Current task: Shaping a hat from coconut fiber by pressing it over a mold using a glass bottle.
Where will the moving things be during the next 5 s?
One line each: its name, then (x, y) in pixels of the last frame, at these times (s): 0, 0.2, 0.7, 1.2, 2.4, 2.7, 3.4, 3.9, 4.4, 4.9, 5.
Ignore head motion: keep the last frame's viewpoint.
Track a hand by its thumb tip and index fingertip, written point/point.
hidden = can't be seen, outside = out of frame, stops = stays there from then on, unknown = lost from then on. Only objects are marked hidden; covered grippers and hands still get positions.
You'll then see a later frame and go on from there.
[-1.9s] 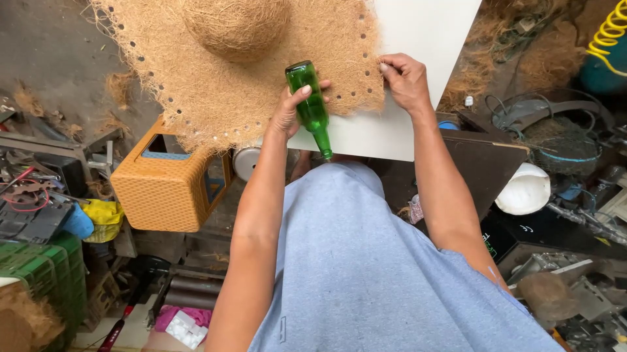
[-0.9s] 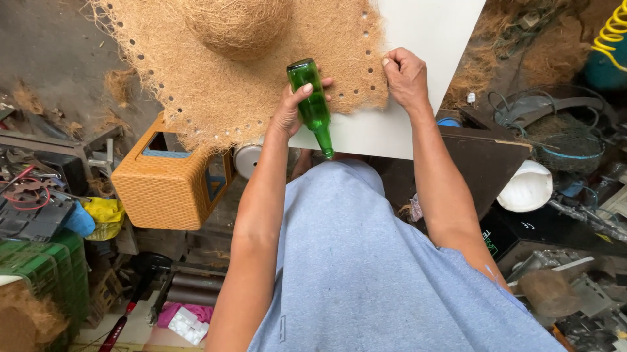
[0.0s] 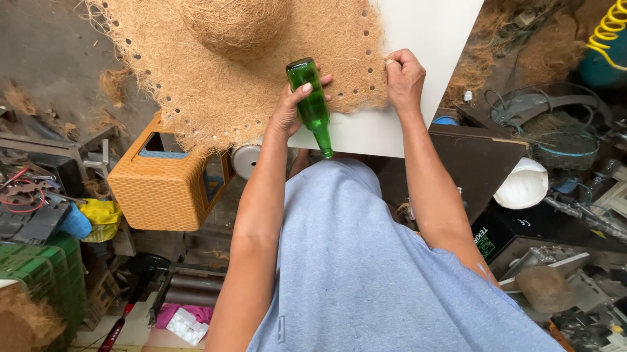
green glass bottle: (310, 102) (310, 101) (310, 101) (309, 102) (310, 102) (310, 101) (310, 102) (358, 89) (361, 87) (356, 87) (355, 87)
left hand: (312, 88)/(318, 67) (311, 86)/(319, 66) (309, 87)/(317, 66) (309, 87)/(318, 67) (309, 88)/(318, 66) (309, 87)/(318, 67) (314, 86)/(319, 70) (372, 74)/(374, 52) (374, 73)/(375, 51) (367, 70)/(371, 51) (366, 70)/(371, 51)
right hand: (393, 64)/(386, 65) (419, 59)/(416, 55) (390, 62)/(394, 52) (389, 59)/(392, 50) (385, 62)/(389, 51) (383, 58)/(389, 51) (384, 59)/(386, 48) (389, 56)/(389, 44) (387, 55)/(388, 43) (396, 56)/(398, 49) (396, 57)/(400, 49)

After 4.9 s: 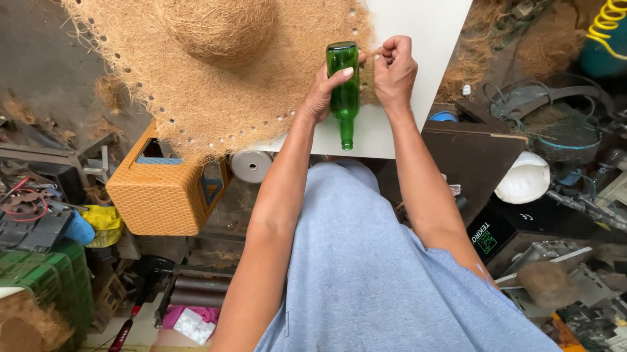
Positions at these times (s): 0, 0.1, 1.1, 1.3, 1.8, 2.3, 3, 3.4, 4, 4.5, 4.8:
green glass bottle: (344, 90) (343, 90) (342, 89) (343, 88) (349, 90) (350, 109) (340, 123) (349, 129) (412, 123) (325, 144) (322, 135)
coconut fiber hat with square brim: (221, 42) (222, 41) (224, 42) (218, 32) (211, 20) (213, 28) (213, 28) (213, 28) (219, 4) (213, 19) (210, 16)
left hand: (353, 73)/(358, 52) (353, 73)/(359, 52) (351, 69)/(355, 48) (350, 68)/(357, 49) (359, 74)/(355, 54) (364, 94)/(344, 76) (356, 110)/(339, 89) (356, 118)/(340, 99) outside (240, 21)/outside (296, 128)/(292, 106)
right hand: (384, 56)/(385, 50) (385, 58)/(387, 50) (507, 22)/(510, 11) (601, 21)/(614, 20) (559, 65)/(579, 41) (440, 89)/(440, 83) (492, 63)/(505, 45) (342, 155)/(359, 119) (399, 149)/(426, 129) (344, 161)/(343, 137) (340, 153)/(336, 124)

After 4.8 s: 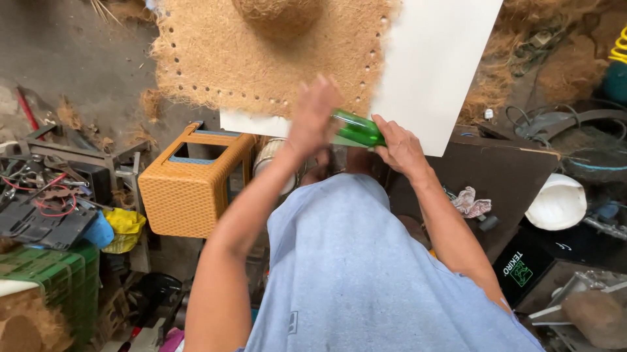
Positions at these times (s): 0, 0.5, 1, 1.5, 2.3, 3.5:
green glass bottle: (362, 130) (388, 99) (392, 84) (384, 77) (389, 15) hidden
coconut fiber hat with square brim: (274, 20) (274, 20) (274, 20) (273, 2) outside outside
left hand: (341, 116)/(341, 90) (403, 75)/(393, 34) (398, 68)/(383, 27) (324, 67)/(325, 50) (350, 92)/(337, 58) (348, 94)/(336, 59)
right hand: (377, 148)/(376, 118) (397, 101)/(408, 100) (404, 77)/(414, 87) (350, 93)/(365, 64) outside unknown

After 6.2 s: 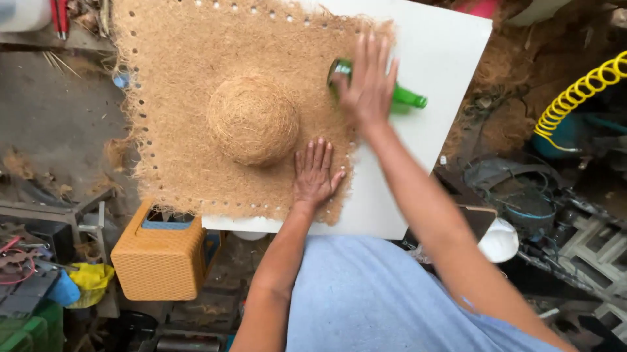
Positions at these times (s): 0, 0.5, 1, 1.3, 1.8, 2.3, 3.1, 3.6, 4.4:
green glass bottle: (372, 86) (372, 81) (367, 87) (364, 92) (353, 123) (338, 173) (336, 190) (331, 145) (337, 131)
coconut fiber hat with square brim: (253, 117) (252, 124) (250, 119) (254, 120) (256, 119) (253, 140) (258, 127) (257, 119) (259, 125)
left hand: (344, 174)/(329, 145) (344, 174)/(330, 145) (344, 173)/(329, 145) (343, 173)/(329, 145) (346, 175)/(332, 146) (315, 203)/(313, 191) (325, 218)/(326, 197) (320, 194)/(286, 168) (313, 196)/(286, 169)
right hand: (338, 67)/(362, 33) (359, 49)/(365, 37) unknown

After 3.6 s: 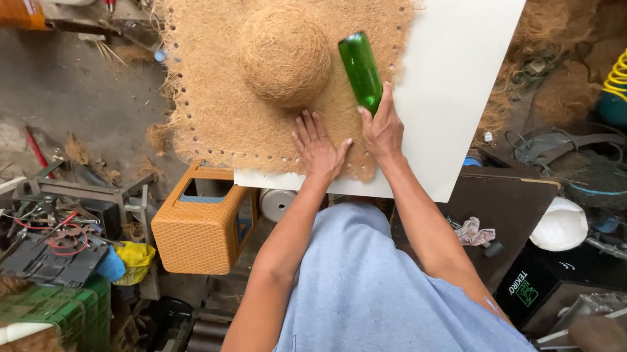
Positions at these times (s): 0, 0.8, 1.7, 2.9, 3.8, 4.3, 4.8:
green glass bottle: (363, 76) (369, 60) (361, 99) (346, 39) (439, 144) (498, 165) (536, 170)
coconut fiber hat with square brim: (284, 61) (286, 66) (285, 67) (285, 64) (285, 59) (271, 108) (333, 105)
left hand: (351, 144)/(315, 116) (344, 147)/(315, 115) (346, 151)/(318, 118) (346, 148)/(316, 118) (354, 183)/(362, 152) (367, 165)/(364, 165) (132, 196)/(146, 171)
right hand: (361, 109)/(388, 83) (368, 97)/(378, 94) (354, 132)/(370, 127) (349, 69)/(366, 64) (436, 169)/(424, 174) (486, 195)/(464, 191) (508, 196)/(490, 193)

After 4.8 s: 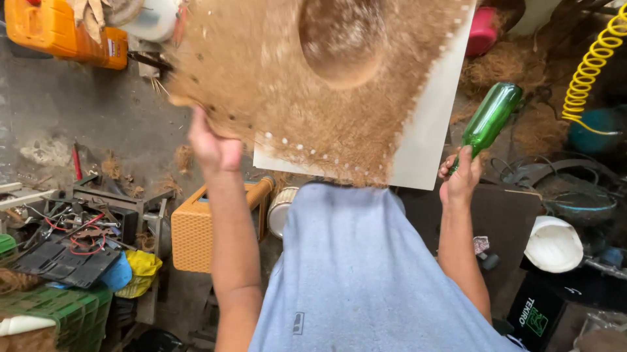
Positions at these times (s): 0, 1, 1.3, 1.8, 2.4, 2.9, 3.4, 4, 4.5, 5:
green glass bottle: (488, 122) (442, 138) (440, 140) (428, 143) (388, 146) (395, 142) (411, 142) (490, 137) (446, 114) (427, 78)
coconut fiber hat with square brim: (335, 54) (343, 85) (342, 86) (293, 111) (237, 127) (227, 128) (191, 118) (363, 145) stops
left hand: (197, 103)/(208, 90) (262, 151)/(257, 153) (265, 154)/(260, 154) (207, 172)/(201, 173) (150, 199)/(141, 194) (135, 193)/(108, 196) (156, 219)/(192, 170) (408, 146)/(411, 143) (373, 44)/(360, 14) (374, 58)/(371, 31)
right hand: (471, 145)/(459, 149) (430, 158)/(428, 164) (428, 159)/(426, 165) (416, 163)/(417, 170) (385, 168)/(391, 173) (392, 165)/(397, 169) (407, 166)/(409, 172) (473, 158)/(471, 162) (434, 137)/(436, 139) (417, 101)/(429, 106)

